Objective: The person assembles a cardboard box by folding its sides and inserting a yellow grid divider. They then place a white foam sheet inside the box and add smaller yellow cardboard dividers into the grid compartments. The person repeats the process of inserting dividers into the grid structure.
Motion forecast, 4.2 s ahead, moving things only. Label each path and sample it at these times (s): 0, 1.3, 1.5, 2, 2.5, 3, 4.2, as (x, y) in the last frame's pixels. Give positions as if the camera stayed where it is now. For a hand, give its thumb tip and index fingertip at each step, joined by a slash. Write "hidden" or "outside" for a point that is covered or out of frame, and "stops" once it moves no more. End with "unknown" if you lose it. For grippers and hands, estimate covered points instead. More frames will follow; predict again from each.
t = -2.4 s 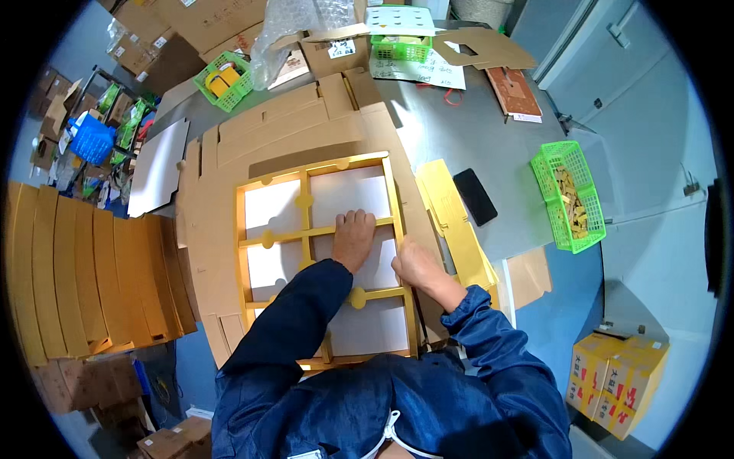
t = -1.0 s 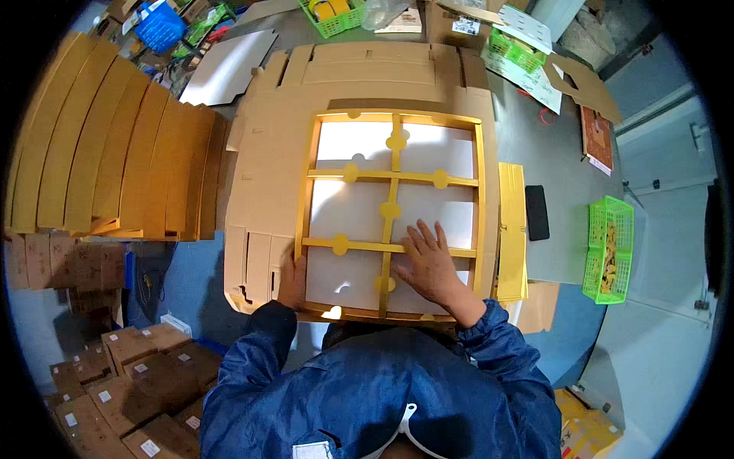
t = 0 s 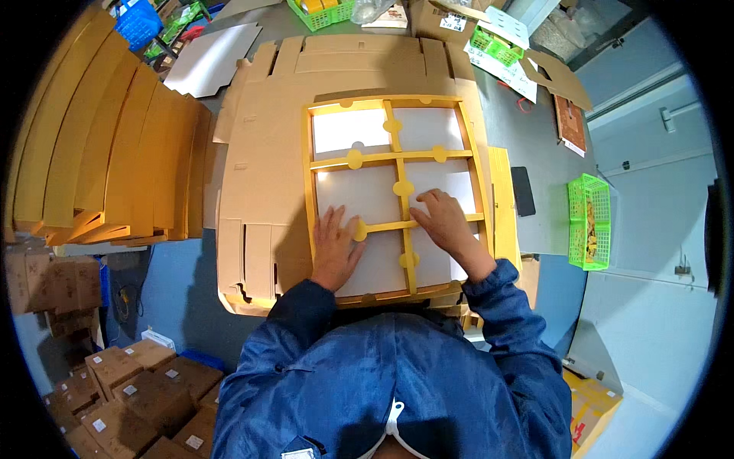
yellow box with grid divider: (398, 195) (405, 190) (405, 190) (366, 190) (423, 181) (489, 177) (563, 100)
left hand: (358, 244)/(354, 219) (447, 244)/(440, 227) (379, 251)/(367, 227) (291, 254)/(287, 250) (292, 234)/(295, 222) (371, 195)/(380, 169) (411, 229)/(405, 221)
right hand: (414, 219)/(418, 213) (425, 231)/(423, 208) (472, 241)/(494, 214) (449, 264)/(457, 241) (475, 301)/(492, 273) (518, 276)/(521, 259) (588, 150)/(583, 150)

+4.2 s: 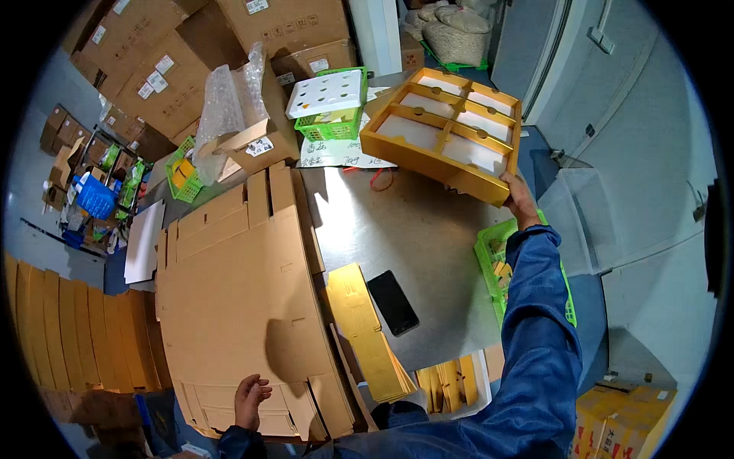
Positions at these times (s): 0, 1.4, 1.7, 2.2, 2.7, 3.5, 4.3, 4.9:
yellow box with grid divider: (445, 129) (450, 145) stops
foldable yellow and brown cardboard box: (241, 304) (228, 334) (229, 330) (221, 328) (231, 320) (227, 325) (217, 335) (215, 348)
left hand: (257, 384)/(258, 375) (323, 375)/(307, 355) (334, 387)/(322, 360) (331, 394)/(319, 365) (192, 345)/(182, 344) (184, 335)/(181, 337) (204, 372)/(198, 358) (206, 397)/(208, 391)
right hand: (502, 176)/(499, 176) (330, 319)/(349, 306) (338, 311)/(360, 298) (333, 307)/(343, 297) (351, 309)/(361, 300) (299, 309)/(309, 288) (321, 359)/(306, 344) (326, 411)/(304, 401)

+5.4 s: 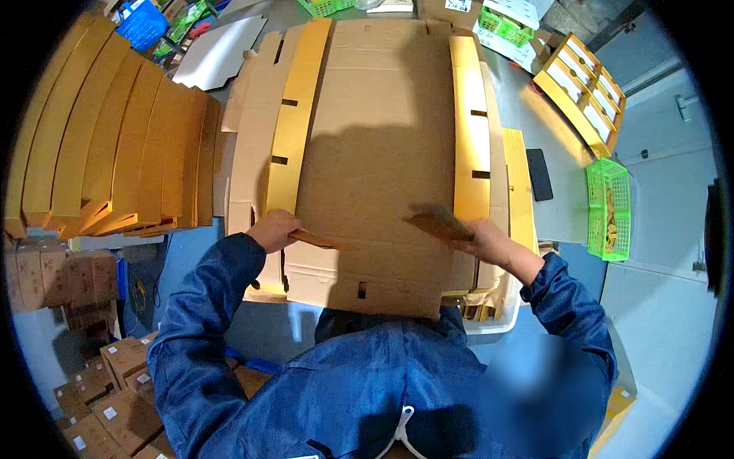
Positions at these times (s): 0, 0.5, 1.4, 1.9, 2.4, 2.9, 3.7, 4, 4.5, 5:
foldable yellow and brown cardboard box: (378, 155) (371, 150) (368, 149) (367, 142) (368, 155) (380, 162) (360, 148) (363, 151) (360, 153) (346, 145)
left hand: (298, 237)/(296, 230) (333, 236)/(328, 229) (340, 230)/(339, 226) (354, 235)/(347, 220) (382, 229)/(377, 212) (389, 265)/(393, 260) (329, 269)/(331, 238) (331, 268)/(332, 255) (332, 274)/(342, 262) (384, 240)/(391, 217)
right hand: (456, 242)/(450, 236) (423, 225)/(420, 219) (397, 240)/(389, 232) (390, 238)/(387, 226) (411, 280)/(394, 249) (428, 277)/(428, 266) (466, 228)/(453, 207) (453, 230)/(449, 226) (458, 221)/(455, 218) (413, 197)/(391, 164)

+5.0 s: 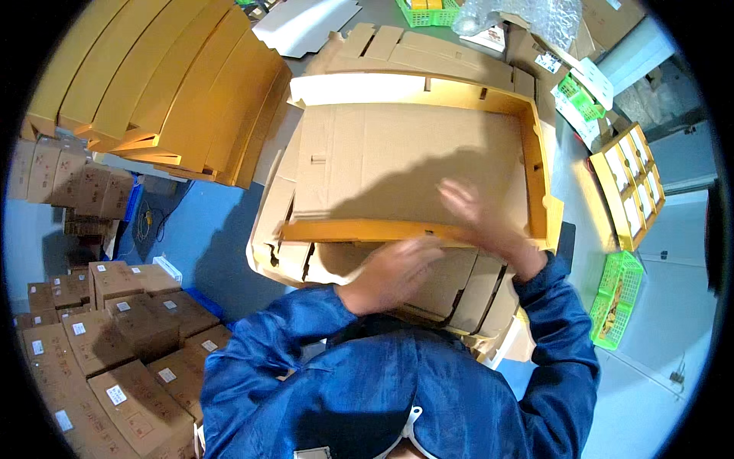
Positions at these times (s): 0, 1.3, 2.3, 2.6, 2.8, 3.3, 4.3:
foldable yellow and brown cardboard box: (413, 164) (444, 174) (446, 173) (447, 172) (446, 172) (445, 173) (438, 205)
left hand: (423, 268)/(437, 251) (363, 234)/(365, 230) (402, 252)/(400, 245) (394, 252)/(400, 246) (395, 252)/(400, 247) (398, 252)/(400, 244) (402, 289)/(412, 286)
right hand: (455, 235)/(447, 198) (474, 269)/(476, 265) (455, 261)/(456, 258) (454, 261)/(456, 257) (454, 261)/(454, 257) (454, 262)/(454, 257) (434, 307)/(436, 297)

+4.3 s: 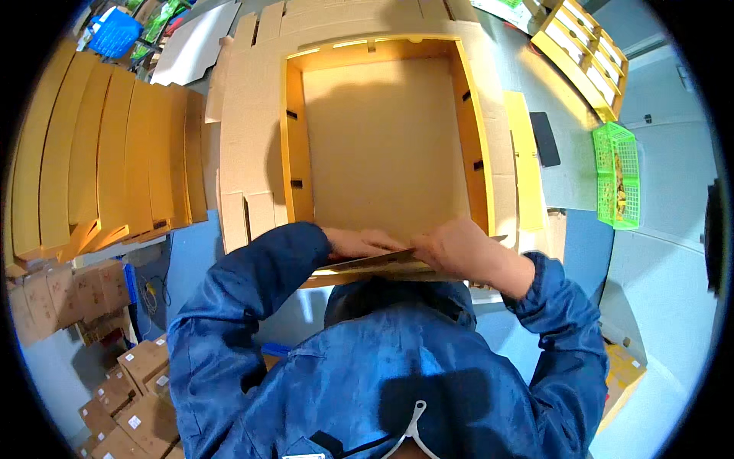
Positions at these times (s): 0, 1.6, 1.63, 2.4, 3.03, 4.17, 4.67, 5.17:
foldable yellow and brown cardboard box: (383, 149) (368, 124) (366, 123) (381, 135) (389, 140) stops
left hand: (385, 251)/(396, 242) (328, 243)/(333, 234) (330, 243)/(335, 233) (232, 132)/(233, 128) (218, 76)/(217, 80) (208, 76)/(210, 80) (208, 81)/(204, 83) (213, 83)/(207, 85)
right hand: (423, 257)/(422, 245) (465, 197)/(466, 196) (465, 195)/(465, 195) (380, 107)/(376, 87) (376, 136)/(375, 110) stops

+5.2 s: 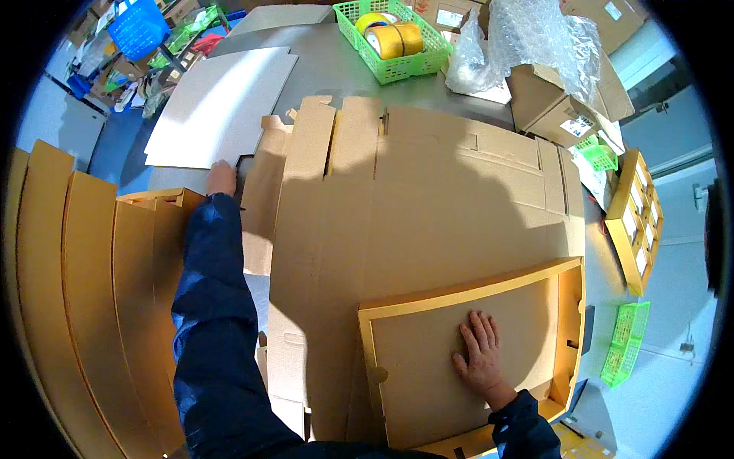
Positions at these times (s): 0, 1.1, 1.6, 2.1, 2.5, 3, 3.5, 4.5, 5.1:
white foam sheet: (218, 109) (218, 109) (221, 112) (226, 111) (219, 111) (275, 112) (317, 149) (286, 151) (272, 132)
stack of white foam sheets: (286, 72) (286, 72) (286, 72) (286, 72) (287, 74) (213, 97) (223, 124) (177, 124) (274, 192)
left hand: (233, 170)/(225, 170) (244, 162)/(235, 146) (250, 158)/(230, 148) (227, 174)/(220, 171) (230, 151)/(232, 153) (279, 174)/(283, 173) (324, 244)/(332, 228) (322, 231)/(335, 208) (314, 227)/(329, 210)

